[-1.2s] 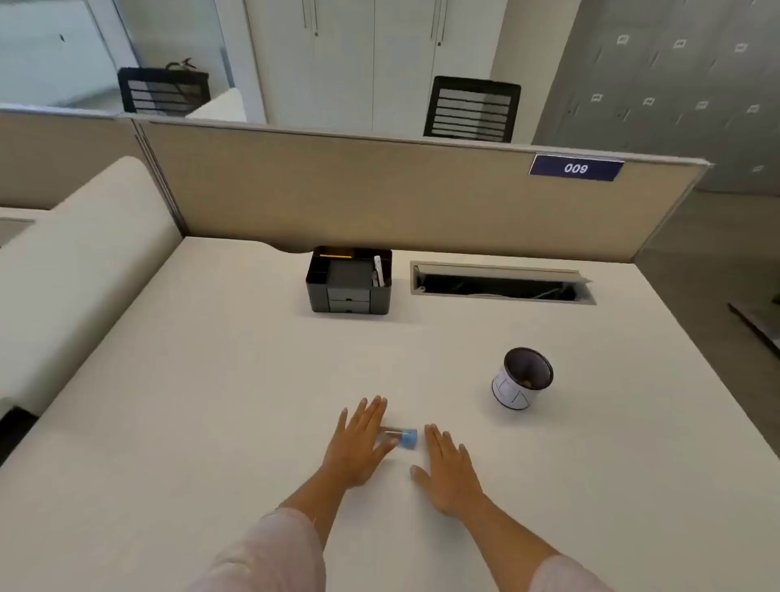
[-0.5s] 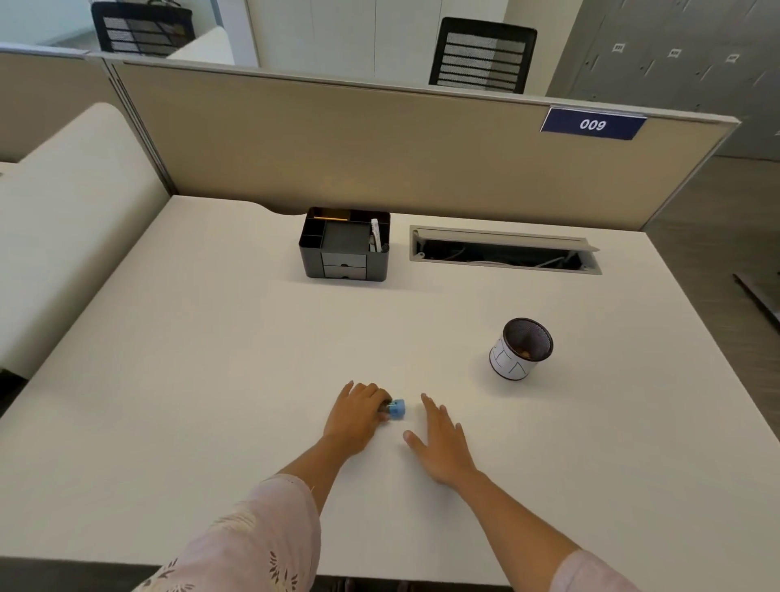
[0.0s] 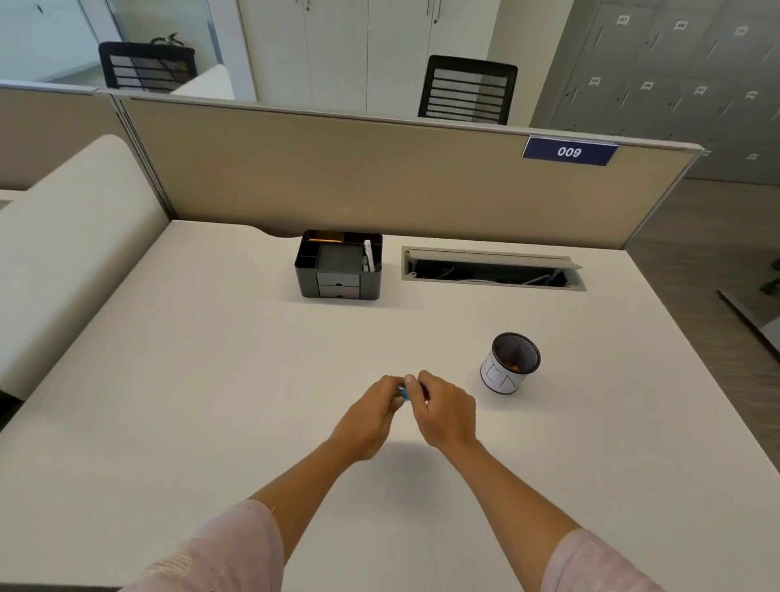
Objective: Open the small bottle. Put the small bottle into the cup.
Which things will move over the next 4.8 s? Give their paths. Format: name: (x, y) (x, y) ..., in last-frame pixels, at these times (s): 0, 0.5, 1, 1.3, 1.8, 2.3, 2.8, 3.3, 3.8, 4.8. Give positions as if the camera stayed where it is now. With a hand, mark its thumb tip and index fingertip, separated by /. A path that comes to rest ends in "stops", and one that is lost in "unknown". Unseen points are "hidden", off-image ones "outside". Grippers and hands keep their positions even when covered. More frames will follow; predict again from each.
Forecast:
small clear bottle: (382, 409) (387, 392) (393, 373) (362, 384) (354, 394) (363, 387) (417, 328) (515, 332) (543, 352) (543, 354)
blue bottle cap: (405, 393) (414, 373) (424, 353) (404, 399) (391, 424) (395, 430) stops
left hand: (399, 394)/(409, 388) (394, 348)/(399, 392) (386, 348)/(394, 389) (351, 360)/(369, 398) (342, 372)/(362, 410) (351, 367)/(373, 398) (420, 319)/(436, 318) (499, 343)/(492, 316) (512, 396)/(507, 359) (507, 394)/(504, 352)
right hand: (414, 375)/(426, 400) (412, 348)/(416, 380) (430, 330)/(427, 365) (388, 393)/(405, 409) (380, 433)/(390, 419) (383, 426)/(404, 401) (425, 342)/(400, 348) (525, 338)/(512, 339) (546, 356)/(552, 348) (548, 357)/(551, 347)

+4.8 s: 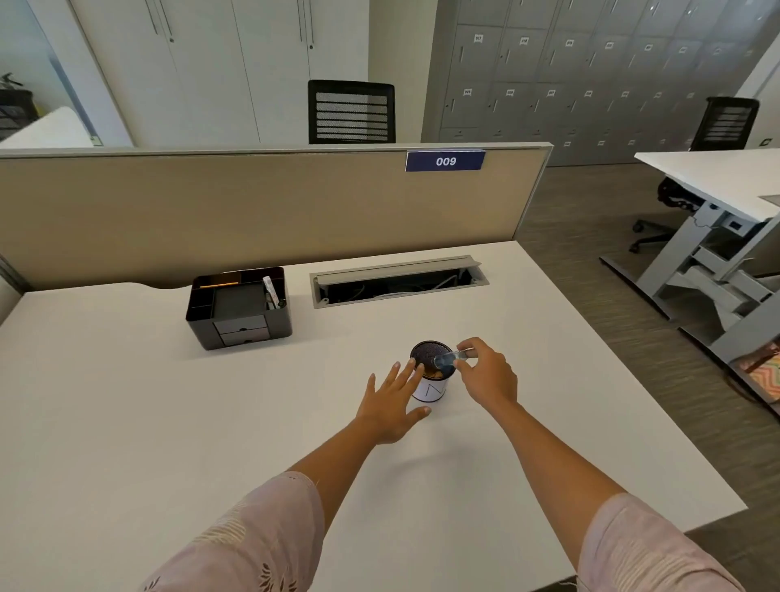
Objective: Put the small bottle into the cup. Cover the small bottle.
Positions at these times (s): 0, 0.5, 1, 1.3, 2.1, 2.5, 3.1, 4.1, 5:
small clear bottle: (453, 358) (388, 379) (354, 424) (336, 424) (299, 406) (282, 410) (293, 395) (304, 396) (267, 328)
blue bottle cap: (325, 474) (325, 474) (305, 465) (288, 425) (237, 422) (245, 413) (257, 402) (274, 410) (249, 334)
left hand: (428, 405)/(419, 364) (346, 460)/(340, 422) (314, 461)/(309, 460) (289, 419)/(283, 419) (255, 395)/(267, 414) (222, 403)/(267, 393) (251, 394)/(267, 370) (269, 402)/(288, 391) (247, 405)/(234, 374)
right hand: (459, 359)/(459, 349) (397, 381)/(398, 372) (363, 425)/(366, 417) (349, 425)/(352, 417) (318, 407)/(319, 395) (297, 415)/(298, 397) (314, 399)/(316, 383) (322, 390)/(319, 383) (274, 317)/(279, 315)

